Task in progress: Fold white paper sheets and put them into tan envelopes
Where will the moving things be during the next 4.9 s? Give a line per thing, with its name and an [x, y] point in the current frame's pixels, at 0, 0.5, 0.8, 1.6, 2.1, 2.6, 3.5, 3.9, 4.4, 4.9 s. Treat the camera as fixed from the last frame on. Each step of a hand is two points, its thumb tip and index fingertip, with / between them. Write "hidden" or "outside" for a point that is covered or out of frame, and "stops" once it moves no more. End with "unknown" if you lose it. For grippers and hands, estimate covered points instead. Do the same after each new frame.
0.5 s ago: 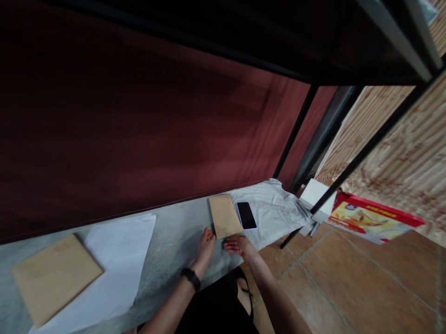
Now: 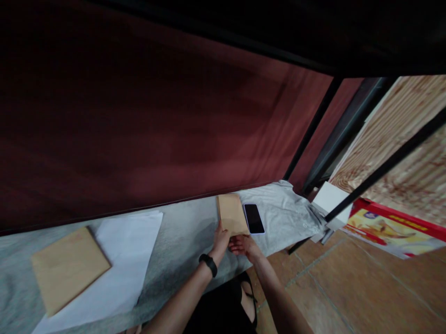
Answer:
white paper sheet: [120, 267] [120, 267] [120, 267] [123, 260] [123, 259] [155, 264] [196, 252] [193, 250] [192, 250] [194, 245]
right hand: [236, 235]/[232, 241] [234, 240]/[231, 244] [215, 266]/[212, 255] [209, 270]/[206, 256] [210, 270]/[206, 256] [195, 258]/[194, 251] [215, 259]/[212, 254] [214, 254]/[214, 242] [214, 252]/[214, 239] [212, 253]/[215, 235]

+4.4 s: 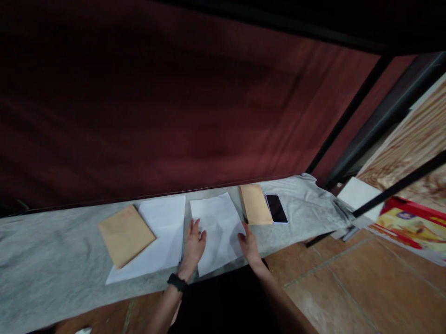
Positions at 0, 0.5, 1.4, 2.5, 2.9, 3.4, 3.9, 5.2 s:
white paper sheet: [217, 231] [220, 227] [218, 230] [219, 226] [219, 227] [221, 252] [220, 244] [220, 214]
left hand: [203, 232]/[200, 221] [208, 235]/[213, 221] [221, 211]/[223, 200] [216, 258]/[212, 240] [205, 263]/[214, 250] [188, 297]/[208, 271] [190, 271]/[200, 257] [190, 222]/[187, 222]
right hand: [240, 234]/[239, 223] [238, 235]/[241, 219] [222, 206]/[220, 201] [234, 250]/[233, 234] [241, 258]/[237, 240] [258, 271]/[243, 265] [251, 250]/[243, 243] [256, 213]/[253, 211]

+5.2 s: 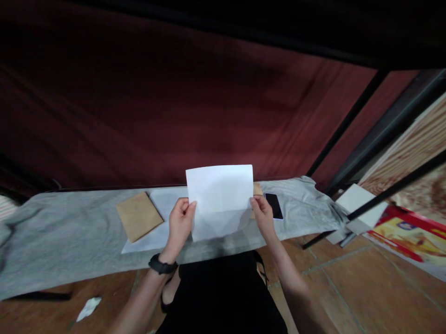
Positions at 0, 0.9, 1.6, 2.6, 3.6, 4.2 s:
white paper sheet: [221, 200] [214, 227] [215, 226] [217, 227] [217, 214] [218, 216]
left hand: [196, 204]/[193, 205] [201, 228]/[195, 222] [208, 229]/[207, 218] [200, 248]/[205, 242] [200, 214]/[198, 219] [200, 216]/[197, 217]
right hand: [251, 201]/[250, 201] [245, 244]/[232, 231] [241, 247]/[228, 237] [237, 244]/[232, 241] [236, 216]/[240, 207] [220, 221]/[222, 210]

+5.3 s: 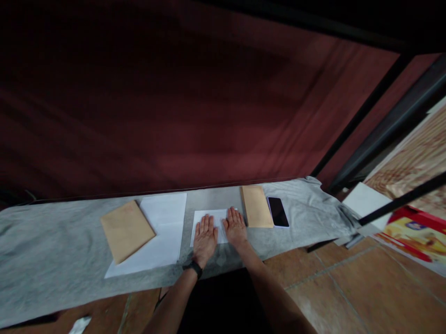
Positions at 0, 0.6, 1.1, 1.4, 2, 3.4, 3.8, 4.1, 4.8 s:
left hand: [214, 231]/[212, 218] [222, 222]/[219, 211] [215, 233]/[215, 220] [216, 237]/[219, 225] [215, 238]/[219, 225] [210, 242]/[207, 227] [211, 241]/[212, 226] [209, 243]/[206, 228] [225, 232]/[224, 217]
right hand: [225, 221]/[229, 210] [228, 222]/[232, 211] [227, 222]/[232, 211] [227, 221]/[231, 210] [219, 233]/[220, 220] [225, 236]/[229, 221] [220, 236]/[221, 223] [223, 240]/[224, 226] [230, 243]/[232, 228]

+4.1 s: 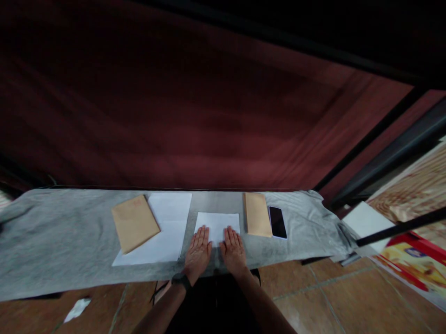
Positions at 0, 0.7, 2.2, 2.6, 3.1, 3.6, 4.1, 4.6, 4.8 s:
left hand: [210, 244]/[209, 229] [226, 236]/[226, 222] [213, 251]/[216, 236] [214, 251]/[216, 236] [213, 251]/[216, 235] [213, 251]/[216, 235] [213, 251]/[215, 235] [223, 239]/[227, 228] [221, 229]/[219, 217]
right hand: [223, 244]/[226, 231] [229, 247]/[233, 233] [220, 251]/[225, 236] [233, 254]/[239, 239] [219, 232]/[220, 223] [224, 224]/[228, 212] [223, 244]/[227, 231] stops

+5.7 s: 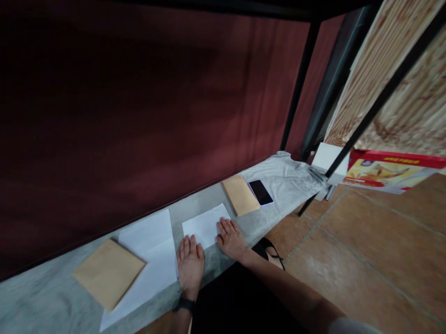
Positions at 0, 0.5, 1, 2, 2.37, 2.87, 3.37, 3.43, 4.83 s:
left hand: [198, 248]/[193, 237] [198, 248]/[193, 237] [198, 248]/[193, 238] [210, 239]/[205, 227] [198, 247]/[190, 238] [192, 245]/[190, 239] [193, 248]/[191, 247] [193, 248]/[191, 246] [193, 248]/[184, 234]
right hand: [217, 236]/[218, 223] [207, 226]/[207, 215] [208, 232]/[208, 219] [220, 242]/[221, 226] [220, 242]/[221, 226] [221, 242]/[222, 226] [221, 243]/[221, 227] [220, 244]/[220, 228] [225, 240]/[219, 229]

